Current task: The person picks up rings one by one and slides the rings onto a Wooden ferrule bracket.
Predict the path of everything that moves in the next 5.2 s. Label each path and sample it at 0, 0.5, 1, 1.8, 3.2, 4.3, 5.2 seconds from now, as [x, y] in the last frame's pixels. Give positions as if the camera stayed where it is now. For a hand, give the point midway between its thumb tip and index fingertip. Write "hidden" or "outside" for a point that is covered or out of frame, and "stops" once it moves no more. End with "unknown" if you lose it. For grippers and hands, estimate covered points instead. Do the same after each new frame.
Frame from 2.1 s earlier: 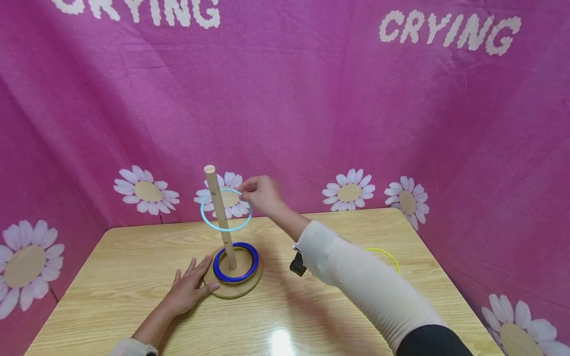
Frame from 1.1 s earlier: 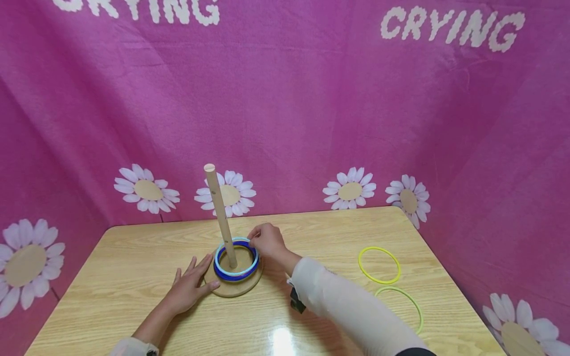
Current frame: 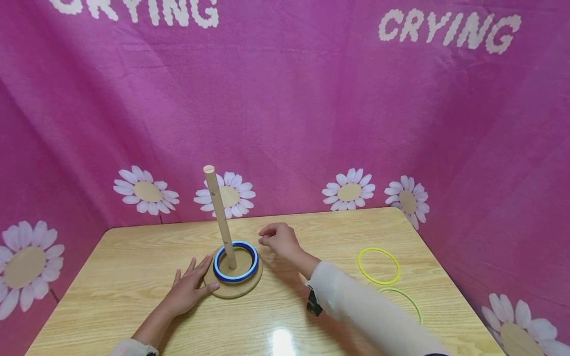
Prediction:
yellow plastic ring: [379, 266] [379, 266] [379, 266] [379, 266] [372, 264] [327, 230] [270, 189]
right hand: [265, 236] [286, 232] [313, 236] [360, 239] [370, 246] [334, 213] [282, 174]

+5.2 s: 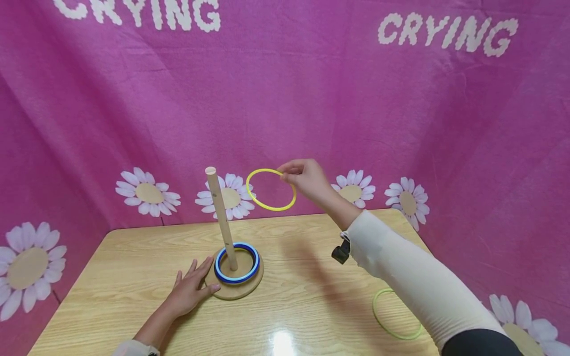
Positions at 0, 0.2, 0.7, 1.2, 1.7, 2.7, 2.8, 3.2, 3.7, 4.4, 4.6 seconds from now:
yellow plastic ring: [271, 190] [258, 181] [224, 180] [224, 211] [229, 237] [236, 261] stops
right hand: [283, 176] [271, 167] [242, 164] [242, 193] [247, 218] [256, 242] [257, 243] [259, 242] [277, 241] [323, 250] [337, 255]

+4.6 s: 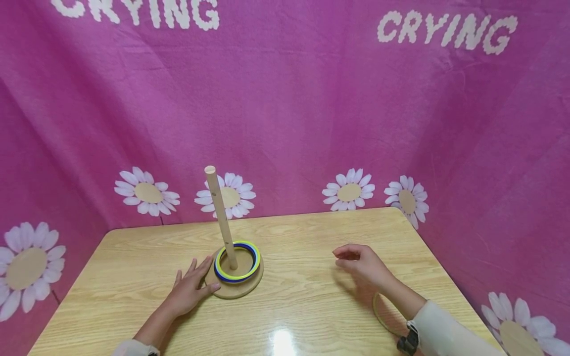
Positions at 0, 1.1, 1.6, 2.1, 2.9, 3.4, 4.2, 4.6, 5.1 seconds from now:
light green plastic ring: [396, 312] [396, 312] [395, 311] [383, 306] [348, 261] [317, 239] [258, 194] [226, 179] [225, 205]
right hand: [336, 254] [379, 281] [380, 285] [376, 281] [348, 241] [321, 220] [269, 177] [244, 163] [243, 188]

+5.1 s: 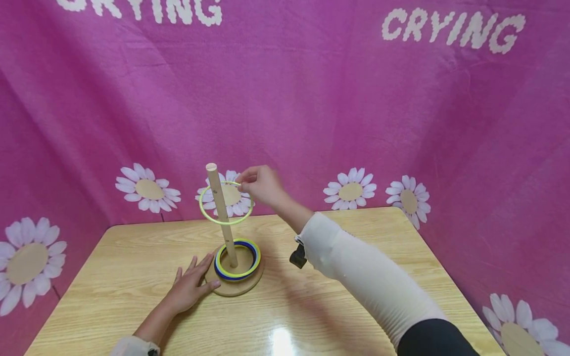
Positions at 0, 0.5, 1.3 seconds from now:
light green plastic ring: [226, 203] [232, 234] [238, 257]
right hand: [244, 186] [249, 216] [257, 237]

